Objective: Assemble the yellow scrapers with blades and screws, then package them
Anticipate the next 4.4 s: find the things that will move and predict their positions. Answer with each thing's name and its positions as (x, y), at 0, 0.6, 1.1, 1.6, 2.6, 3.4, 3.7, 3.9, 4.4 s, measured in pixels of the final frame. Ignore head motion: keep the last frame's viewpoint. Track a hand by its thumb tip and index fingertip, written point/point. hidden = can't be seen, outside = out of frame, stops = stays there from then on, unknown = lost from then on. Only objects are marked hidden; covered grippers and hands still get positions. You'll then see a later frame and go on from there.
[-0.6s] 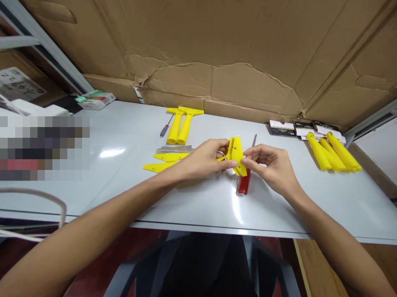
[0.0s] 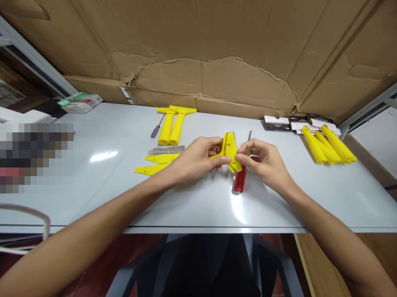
yellow scraper body with blade: (224, 153) (228, 154) (231, 154) (228, 155) (207, 152) (212, 171) (211, 170) (212, 170) (211, 160)
yellow blade cover plate: (232, 153) (233, 152) (237, 151) (236, 149) (237, 152) hidden hidden hidden (241, 164)
left hand: (233, 160)/(229, 159) (238, 158)/(233, 154) (243, 158)/(233, 155) (242, 151)/(235, 158) (230, 154)/(233, 154) (231, 198)/(241, 186) (235, 195)/(243, 186) (234, 197)/(245, 186) (236, 164)/(241, 163)
right hand: (236, 157)/(239, 156) (236, 158)/(236, 150) (238, 159)/(239, 151) (242, 152)/(238, 153) (284, 165)/(281, 162) (268, 157)/(266, 158) (253, 172)/(249, 171) (250, 169)/(247, 170) (257, 165)/(240, 159)

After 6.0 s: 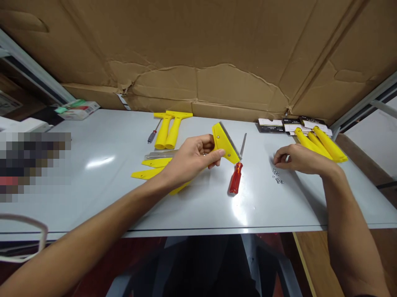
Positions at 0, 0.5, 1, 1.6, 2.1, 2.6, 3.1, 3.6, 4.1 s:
yellow scraper body with blade: (211, 157) (208, 178) (209, 178) (211, 177) (214, 174) (215, 169) (200, 149) (193, 166) (196, 168)
yellow blade cover plate: (225, 144) (231, 159) (230, 158) (230, 157) (231, 157) (230, 157) (211, 137) hidden hidden
red-handled screwdriver: (237, 172) (237, 172) (237, 172) (237, 172) (237, 172) (237, 172) (237, 172) (275, 136) (291, 140)
small metal nut: (218, 137) (226, 151) (225, 150) (226, 150) (227, 150) (226, 151) (198, 121) hidden hidden
left hand: (230, 153)/(226, 153) (236, 167)/(228, 171) (238, 170)/(233, 170) (240, 165)/(228, 171) (242, 165)/(230, 170) (245, 175)/(237, 165) (230, 153)/(219, 143) (216, 178)/(223, 182) (219, 185)/(217, 188)
right hand: (277, 165)/(277, 166) (243, 173)/(239, 171) (239, 172)/(236, 168) (239, 173)/(237, 170) (240, 173)/(237, 170) (241, 174)/(235, 171) (256, 161)/(240, 158) (268, 147)/(276, 134) (307, 127)/(330, 114)

